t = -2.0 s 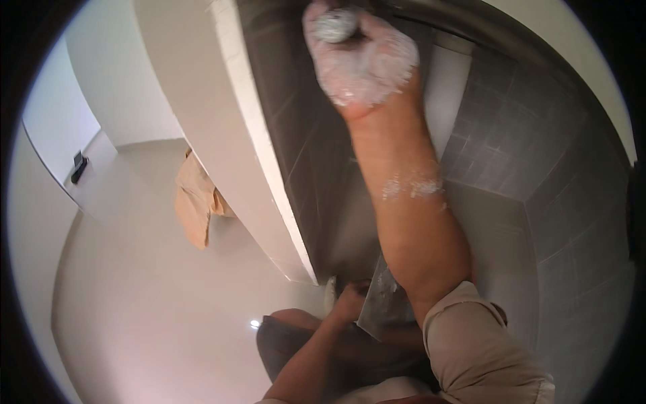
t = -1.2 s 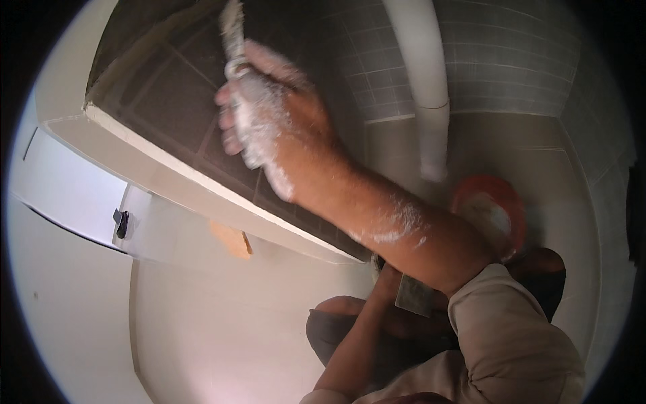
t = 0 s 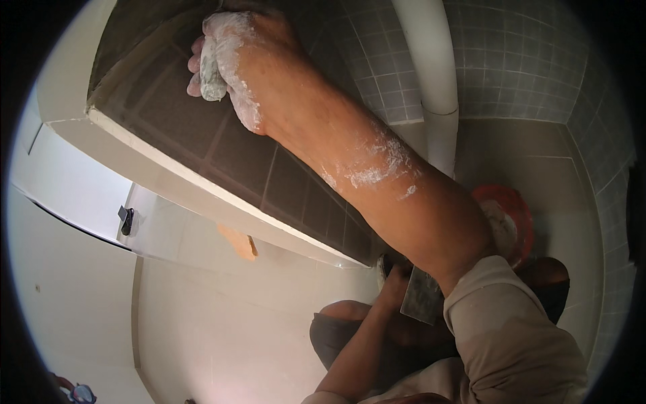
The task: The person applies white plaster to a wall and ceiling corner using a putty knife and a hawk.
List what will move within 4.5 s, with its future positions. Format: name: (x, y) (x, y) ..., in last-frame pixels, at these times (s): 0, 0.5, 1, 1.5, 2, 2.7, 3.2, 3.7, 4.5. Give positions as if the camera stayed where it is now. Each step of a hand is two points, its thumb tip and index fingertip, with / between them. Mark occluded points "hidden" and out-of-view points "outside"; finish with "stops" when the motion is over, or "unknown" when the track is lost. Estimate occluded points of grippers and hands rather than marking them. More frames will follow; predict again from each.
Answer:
plaster-covered putty knife: (212, 59) (235, 62) (234, 76) (527, 233) (503, 223) (509, 240) (496, 236) (508, 246) (501, 247)
rectangular metal trowel (hawk): (421, 296) (420, 301) (418, 298) (425, 259) (449, 250) (444, 243) (460, 254) (464, 250) (460, 253)
left hand: (423, 275)/(425, 267) (420, 269)/(422, 261) (419, 261)/(422, 251) (401, 255)/(419, 251) (433, 244)/(447, 244) (430, 240)/(443, 239) (449, 238)/(470, 234) (472, 243)/(479, 225) (467, 249)/(470, 231)
right hand: (208, 28)/(201, 36) (237, 53)/(222, 48) (249, 78)/(233, 63) (531, 240)/(526, 229) (505, 236)/(504, 232) (509, 241)/(504, 241) (505, 255)/(500, 230) (520, 275)/(513, 247) (510, 271)/(506, 246)

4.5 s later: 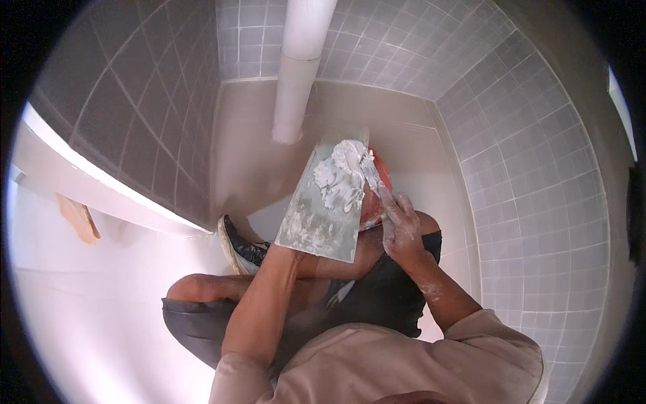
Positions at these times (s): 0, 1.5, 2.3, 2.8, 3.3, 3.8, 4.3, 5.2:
plaster-covered putty knife: (378, 189) (420, 122) (435, 49) outside outside outside (463, 80) (451, 9)
rectangular metal trowel (hawk): (328, 197) (333, 170) (336, 175) (333, 176) (336, 180) (336, 181) (282, 187) (185, 298)
left hand: (337, 190)/(338, 173) (332, 186)/(335, 169) (337, 188)/(338, 167) (342, 191)/(342, 169) (344, 194)/(343, 174) (336, 193)/(340, 178) (273, 189)/(275, 182) (192, 285)/(196, 282)
right hand: (391, 214)/(385, 186) (448, 117)/(438, 107) (458, 84)/(438, 52) outside outside (530, 13)/(531, 6) (465, 79)/(466, 70) (459, 15)/(450, 0)

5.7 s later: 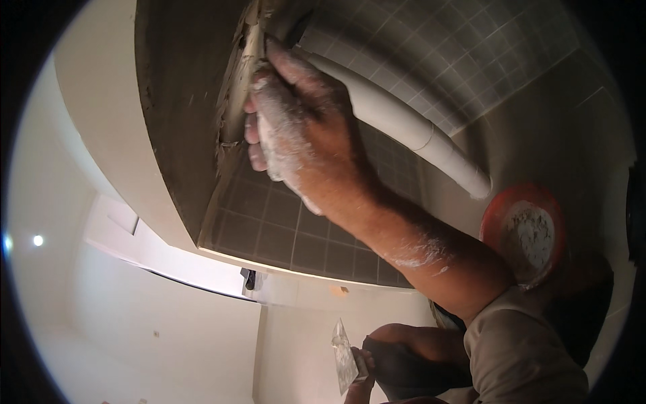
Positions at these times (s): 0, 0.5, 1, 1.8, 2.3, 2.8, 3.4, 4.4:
plaster-covered putty knife: (261, 73) (339, 70) (351, 14) (302, 82) (281, 89) (231, 161) (329, 219) (346, 346)
right hand: (257, 81)/(251, 48) (340, 68)/(329, 52) outside (314, 81)/(291, 80) (273, 90)/(263, 81) (234, 161)/(219, 150) (332, 232)/(328, 213) (364, 342)/(364, 341)

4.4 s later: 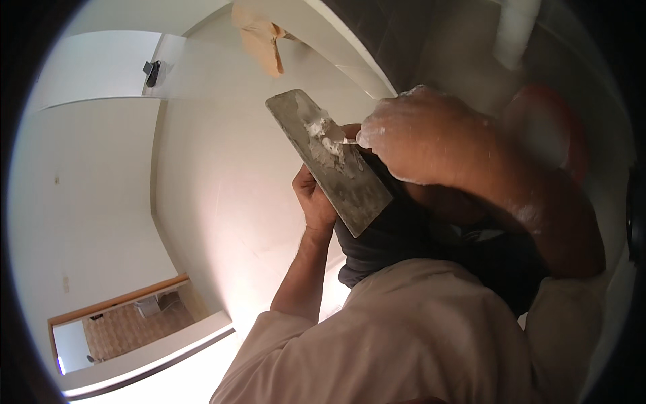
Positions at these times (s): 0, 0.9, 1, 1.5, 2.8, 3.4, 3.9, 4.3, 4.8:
rectangular metal trowel (hawk): (328, 162) (293, 170) (291, 171) (294, 169) (295, 169) (299, 159) (290, 163) (288, 168) (292, 169)
left hand: (332, 167)/(337, 166) (310, 186)/(308, 169) (309, 186)/(307, 171) (306, 184)/(306, 170) (296, 181)/(302, 172) (293, 172)/(303, 167) (313, 187)/(308, 181) (300, 181)/(305, 178) (295, 176)/(304, 174)

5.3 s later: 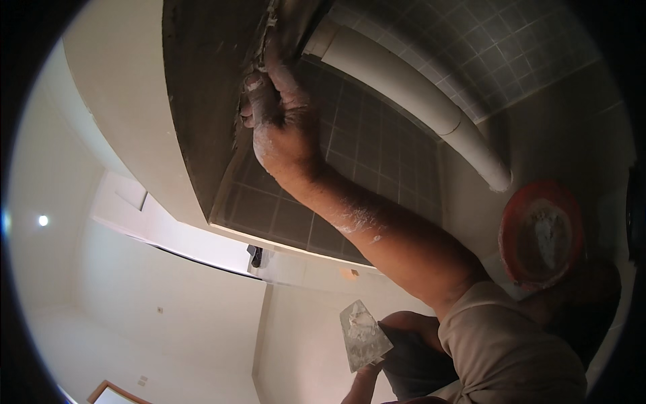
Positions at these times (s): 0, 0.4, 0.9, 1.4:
plaster-covered putty knife: (261, 63) (296, 87) (287, 81) (310, 47)
right hand: (254, 85)/(267, 38) (294, 132)/(295, 93) (290, 102)/(286, 66) (308, 72)/(316, 27)

